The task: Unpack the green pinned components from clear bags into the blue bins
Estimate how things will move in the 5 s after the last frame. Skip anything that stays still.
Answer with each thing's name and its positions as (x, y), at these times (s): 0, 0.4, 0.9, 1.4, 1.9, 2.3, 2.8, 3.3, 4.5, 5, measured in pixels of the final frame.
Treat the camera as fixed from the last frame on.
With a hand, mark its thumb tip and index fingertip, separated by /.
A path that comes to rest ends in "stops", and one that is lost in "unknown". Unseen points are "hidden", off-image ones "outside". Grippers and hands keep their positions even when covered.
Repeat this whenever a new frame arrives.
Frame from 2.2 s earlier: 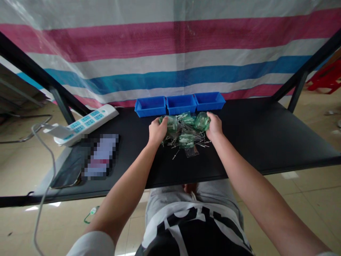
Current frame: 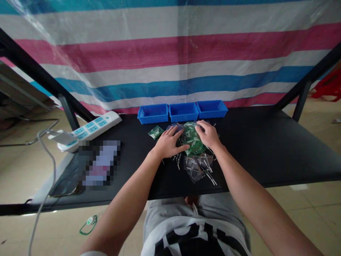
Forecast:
pile of small bags and metal pins: (190, 146) (187, 146) (187, 142) (183, 137) stops
small bag of green components: hidden hidden hidden hidden hidden hidden (188, 127) (185, 126) (144, 113) (147, 113)
left hand: (188, 146)/(184, 129) (166, 128)/(160, 121) (175, 134)/(169, 127) (169, 127)/(166, 124) (166, 125)/(167, 126) (167, 125)/(168, 127) (186, 132)/(184, 129) (180, 131)/(185, 132) (163, 121)/(150, 108) (170, 124)/(167, 116)
right hand: (196, 126)/(195, 123) (202, 181)/(201, 143) (183, 157)/(186, 133) (194, 141)/(186, 122) (190, 135)/(191, 125) (187, 137)/(188, 124) (192, 124)/(196, 125) (194, 130)/(187, 130) (191, 129)/(191, 121) (190, 133)/(188, 123)

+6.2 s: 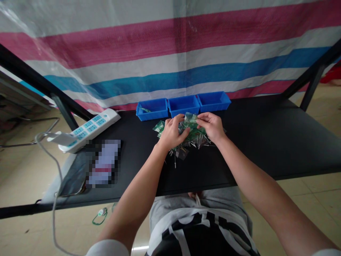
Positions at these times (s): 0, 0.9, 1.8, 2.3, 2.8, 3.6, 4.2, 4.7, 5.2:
small bag of green components: (190, 119) (189, 122) (149, 101) (159, 110) stops
small bag of green components: hidden hidden hidden hidden hidden (188, 129) (188, 123) (189, 125) (180, 115)
left hand: (189, 128)/(185, 115) (183, 127)/(190, 125) (163, 116)/(154, 104) (169, 121)/(158, 106) (174, 123)/(168, 112) (187, 131)/(189, 123) (186, 125)/(185, 117) (182, 127)/(186, 127) (175, 119)/(175, 118)
right hand: (195, 120)/(198, 118) (193, 126)/(193, 129) (195, 122)/(195, 116) (193, 127)/(192, 122) (187, 133)/(188, 125) (190, 126)/(188, 127) (191, 124)/(191, 124) (192, 124)/(192, 125) (191, 122)/(193, 115)

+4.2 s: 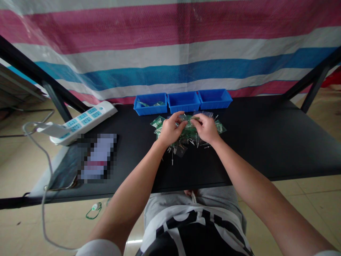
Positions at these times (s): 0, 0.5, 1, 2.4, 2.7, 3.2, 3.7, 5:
small bag of green components: (187, 119) (188, 121) (179, 111) hidden (149, 104) stops
left hand: (186, 122)/(184, 113) (181, 124)/(185, 123) (174, 114)/(174, 114) (164, 113)/(162, 106) (168, 115)/(169, 116) (168, 115)/(167, 119) (173, 118)/(172, 118) (181, 124)/(183, 119)
right hand: (190, 120)/(190, 121) (192, 121)/(192, 121) (191, 119)/(192, 112) (221, 128)/(223, 118) (201, 139)/(209, 122) (188, 114)/(188, 110) (195, 119)/(192, 115) (187, 122)/(185, 119)

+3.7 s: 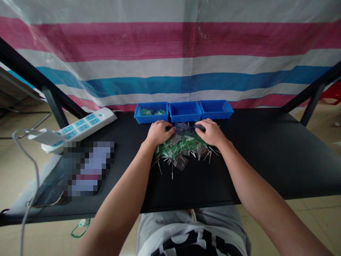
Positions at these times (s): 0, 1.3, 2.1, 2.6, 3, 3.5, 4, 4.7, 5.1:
small clear bag of parts: (184, 129) (185, 132) (186, 132) (188, 126) (215, 102) (212, 110) stops
left hand: (175, 127)/(173, 127) (183, 135)/(184, 129) (183, 128)/(184, 128) (184, 127)/(182, 128) (179, 132)/(175, 127) (178, 131)/(179, 129) (178, 126)/(180, 127) (187, 131)/(186, 122) (184, 128)/(185, 122)
right hand: (196, 129)/(194, 125) (189, 132)/(187, 129) (189, 128)/(189, 128) (193, 129)/(191, 131) (211, 118)/(212, 107) (208, 122)/(215, 108) (192, 130)/(191, 121) (189, 127)/(188, 131) (189, 132)/(185, 126)

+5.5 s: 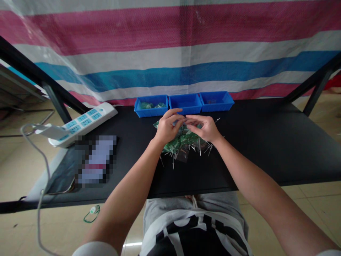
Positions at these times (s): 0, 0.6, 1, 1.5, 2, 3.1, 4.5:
small clear bag of parts: (184, 121) (184, 119) (198, 102) (213, 100) stops
small clear bag of parts: hidden hidden hidden hidden hidden (187, 124) (196, 114)
left hand: (183, 119)/(185, 118) (186, 122)/(183, 110) (178, 118)/(177, 110) (176, 117)/(177, 113) (170, 121)/(176, 117) (186, 130)/(185, 119) (181, 117)/(180, 111)
right hand: (187, 127)/(184, 117) (192, 124)/(186, 122) (203, 111)/(200, 105) (214, 108)/(214, 95) (201, 115)/(200, 112) (193, 125)/(192, 123) (196, 112)/(197, 113)

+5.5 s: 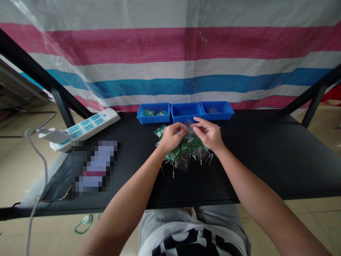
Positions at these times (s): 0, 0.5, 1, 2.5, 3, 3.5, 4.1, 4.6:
small clear bag of parts: (190, 128) (202, 114) (211, 111) (211, 111) (211, 111) (211, 111) (211, 111) hidden
small clear bag of parts: hidden hidden hidden (187, 129) (188, 127) (188, 130) (188, 128) (201, 113)
left hand: (186, 130)/(187, 132) (182, 125)/(179, 118) (175, 124)/(175, 120) (188, 127)/(187, 123) (185, 124)/(184, 130) (185, 130)/(185, 131) (185, 129)/(185, 124) (183, 126)/(183, 123)
right hand: (193, 129)/(190, 120) (206, 120)/(205, 114) (214, 121)/(220, 104) (190, 129)/(191, 130) (192, 126)/(192, 130) (192, 132)/(190, 126) (193, 131)/(191, 127) (204, 121)/(204, 113)

